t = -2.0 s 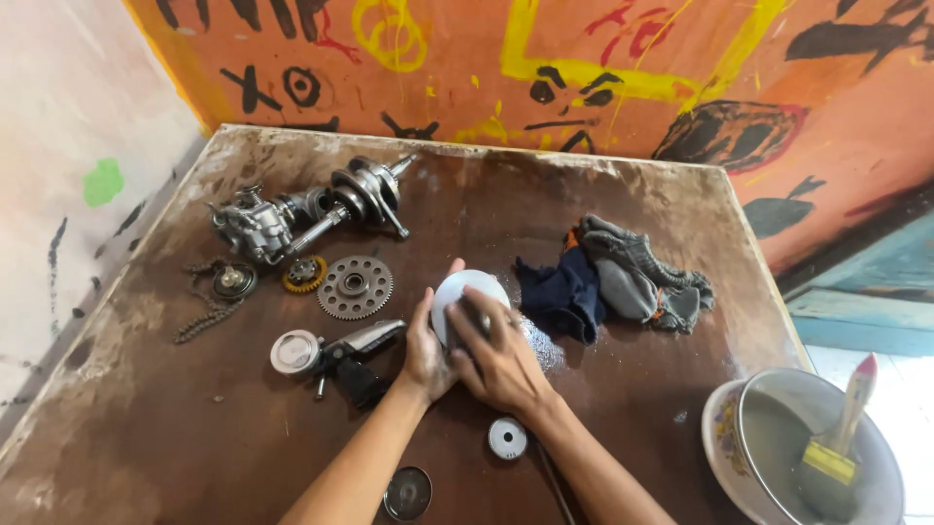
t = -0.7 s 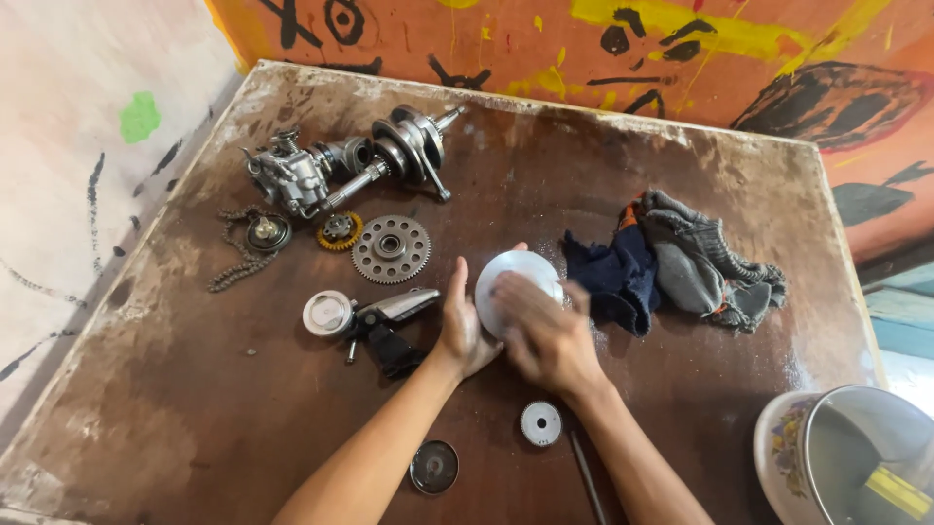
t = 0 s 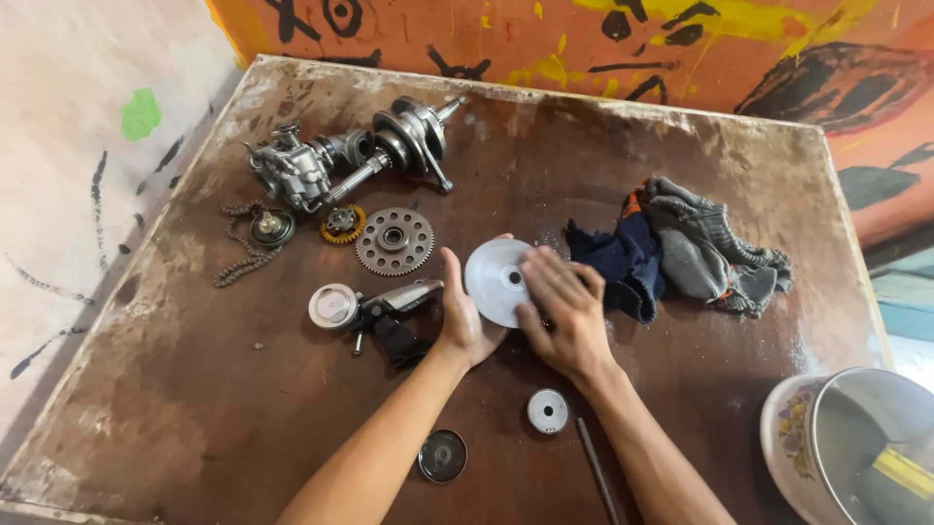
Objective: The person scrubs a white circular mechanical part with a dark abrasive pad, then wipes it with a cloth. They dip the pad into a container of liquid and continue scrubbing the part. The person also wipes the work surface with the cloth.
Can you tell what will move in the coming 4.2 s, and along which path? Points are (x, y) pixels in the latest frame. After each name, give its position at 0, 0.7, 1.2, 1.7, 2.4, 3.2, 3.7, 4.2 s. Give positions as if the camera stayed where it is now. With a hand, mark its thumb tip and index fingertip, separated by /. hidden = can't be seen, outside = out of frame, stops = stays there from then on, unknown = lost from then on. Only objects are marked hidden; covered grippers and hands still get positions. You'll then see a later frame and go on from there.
white metal pulley disc: (506, 283) (500, 283) (503, 285) (505, 289) (504, 284) (512, 290) (519, 297) (507, 279)
dark abrasive pad: hidden hidden (515, 285) (510, 292) (505, 302) (521, 289) (530, 281) (503, 302)
left hand: (434, 249)/(510, 237) (454, 249)/(517, 246) (454, 250)/(518, 245) (454, 249)/(515, 245) (451, 247)/(533, 256) (455, 249)/(527, 249) (471, 252)/(535, 254) (448, 247)/(519, 232)
right hand: (523, 301)/(525, 264) (499, 332)/(498, 289) (513, 319)/(505, 286) (512, 329)/(500, 304) (505, 342)/(496, 327) (500, 335)/(491, 286) (526, 298)/(524, 254) (512, 333)/(501, 293)

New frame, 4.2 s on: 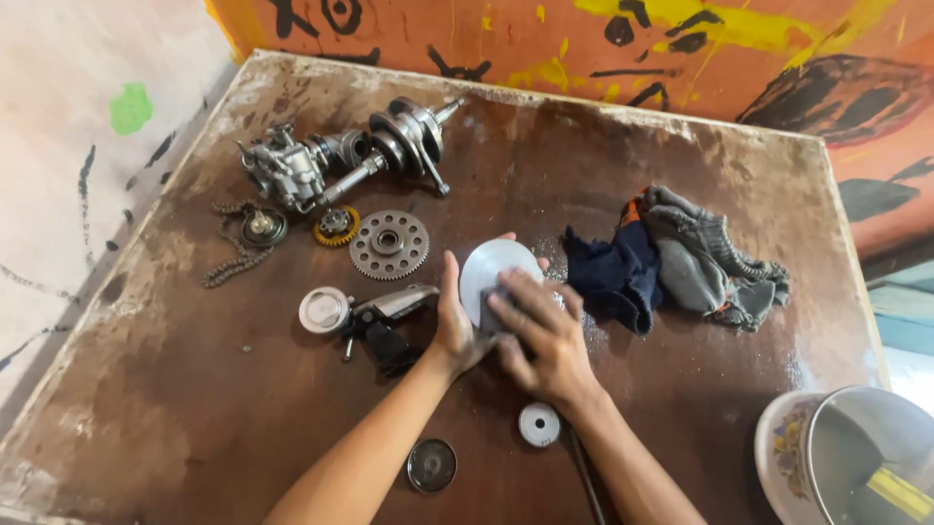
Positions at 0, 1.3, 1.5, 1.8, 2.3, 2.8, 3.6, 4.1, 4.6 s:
dark abrasive pad: (496, 308) (507, 287) (522, 275) (522, 272) (484, 296) (522, 299) (542, 278) (520, 291) (537, 282)
left hand: (441, 252)/(513, 237) (441, 247)/(512, 232) (440, 245)/(511, 228) (442, 248)/(519, 230) (455, 254)/(531, 241) (461, 250)/(519, 233) (478, 262)/(516, 233) stops
right hand: (505, 339)/(494, 298) (484, 315)/(493, 266) (490, 316)/(528, 252) (493, 311)/(531, 252) (496, 318)/(482, 303) (537, 295)/(543, 277) (533, 290)/(556, 261) (522, 302)/(523, 285) (540, 273)/(541, 267)

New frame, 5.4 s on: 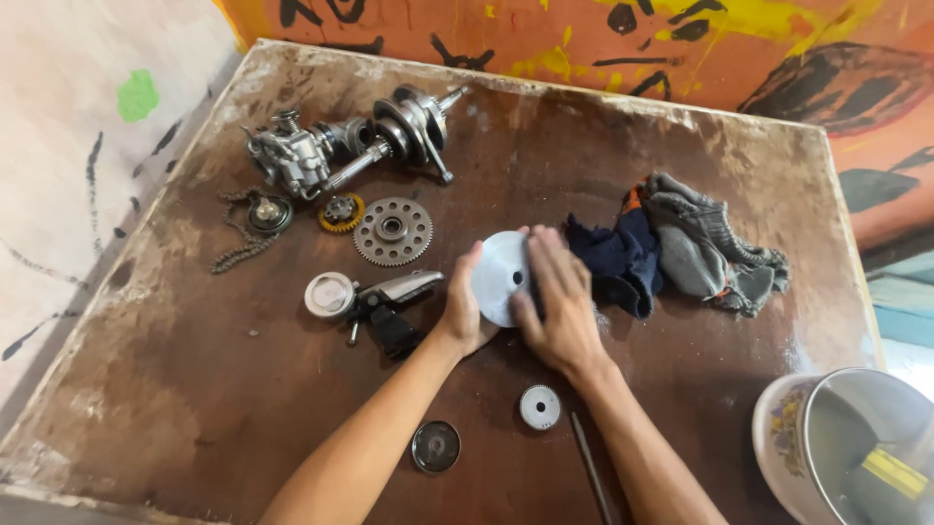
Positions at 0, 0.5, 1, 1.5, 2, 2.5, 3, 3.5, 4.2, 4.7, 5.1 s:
white metal pulley disc: (512, 277) (513, 278) (507, 272) (502, 277) (493, 275) (499, 278) stops
dark abrasive pad: (536, 287) (516, 284) (496, 280) (572, 271) (615, 389) stops
navy, grey and orange cloth: (671, 248) (671, 248) (671, 248) (671, 248) (654, 244) (650, 257) (655, 250) (655, 250) (661, 250) (627, 260) (628, 256)
left hand: (476, 244)/(529, 231) (474, 247)/(533, 235) (465, 242)/(527, 230) (465, 240)/(518, 227) (444, 237)/(502, 222) (451, 237)/(508, 226) (452, 236)/(507, 222) (451, 235)/(507, 223) (456, 236)/(512, 222) (455, 237)/(514, 226) (463, 240)/(518, 236)
right hand: (519, 294)/(534, 241) (511, 300)/(499, 270) (502, 306)/(492, 282) (585, 271)/(585, 263) (641, 271)/(644, 255) (643, 209)/(646, 229) (615, 274)/(681, 240) (601, 275)/(613, 253) (613, 233)/(639, 242) (532, 329)/(530, 318) (504, 291)/(499, 247)

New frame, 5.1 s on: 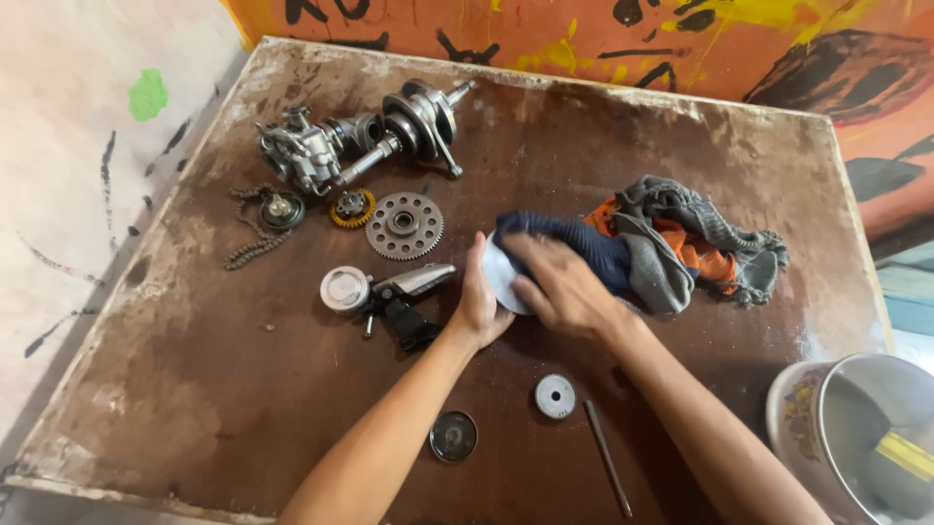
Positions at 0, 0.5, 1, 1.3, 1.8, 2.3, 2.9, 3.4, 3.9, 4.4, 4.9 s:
navy, grey and orange cloth: (642, 246) (628, 258) (646, 251) (634, 248) (646, 251) (646, 253) (664, 249) (656, 256) (654, 258) (626, 273) (657, 262)
left hand: (477, 235)/(530, 232) (472, 235)/(523, 220) (474, 236)/(519, 217) (461, 237)/(507, 221) (470, 236)/(515, 216) (469, 235)/(518, 222) (482, 236)/(544, 224) (466, 236)/(507, 211) (466, 237)/(518, 220) (472, 239)/(510, 217) (473, 242)/(539, 232)
right hand: (519, 284)/(514, 242) (539, 347)/(515, 318) (534, 260)/(537, 223) (529, 336)/(521, 289) (527, 275)/(538, 230) (559, 327)/(557, 302) (613, 260)/(617, 250) (585, 281)/(580, 267) (549, 286)/(563, 287) (525, 362)/(534, 357) (596, 263)/(601, 248)

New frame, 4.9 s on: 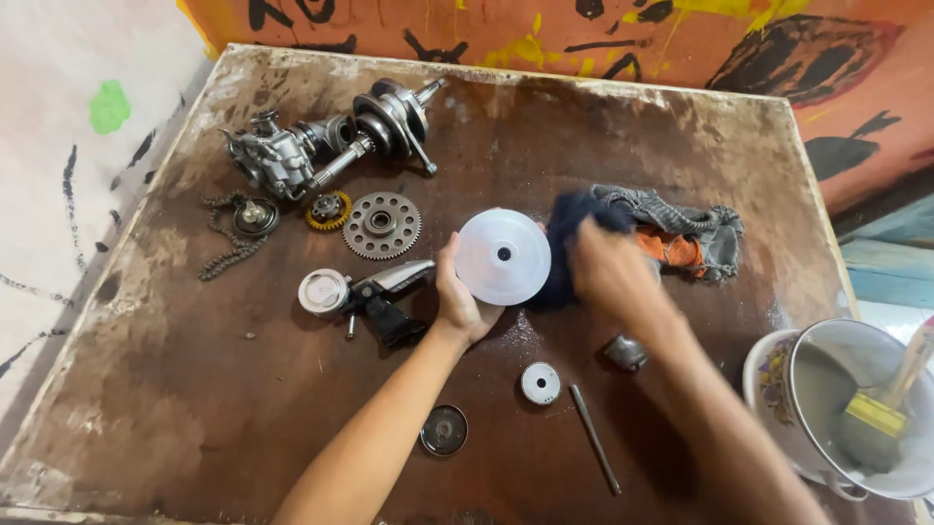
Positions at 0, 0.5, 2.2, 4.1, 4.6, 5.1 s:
navy, grey and orange cloth: (635, 241) (688, 212) stops
right hand: (576, 246)/(580, 231) (693, 221)/(703, 216) (811, 415)/(804, 404) unknown

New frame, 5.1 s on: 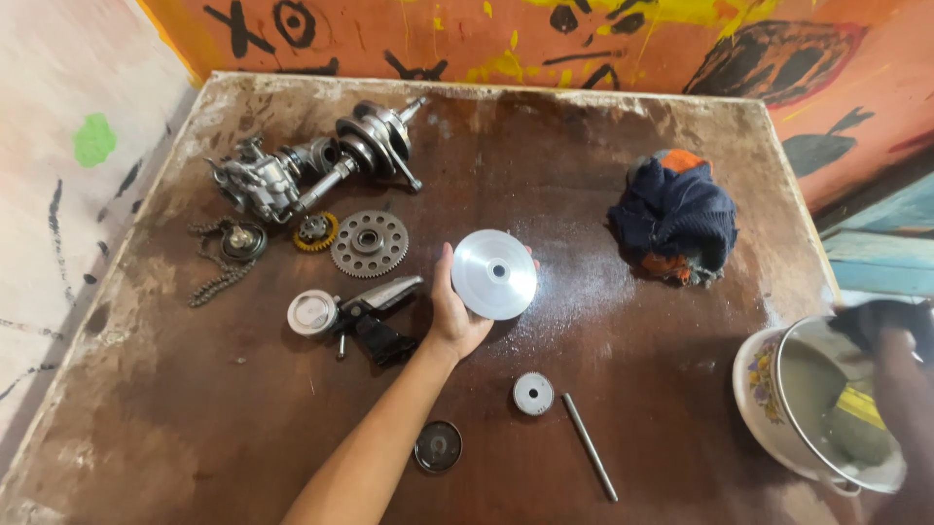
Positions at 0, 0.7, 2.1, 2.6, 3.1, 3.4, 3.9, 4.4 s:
dark abrasive pad: hidden (494, 272) (468, 282) (511, 281) (477, 288) (496, 286) (476, 295) (504, 268)
left hand: (442, 245)/(510, 243) (430, 247)/(485, 225) (446, 254)/(497, 232) (438, 252)/(505, 241) (433, 252)/(501, 245) (427, 248)/(494, 240) (440, 252)/(500, 250) (433, 251)/(497, 241)

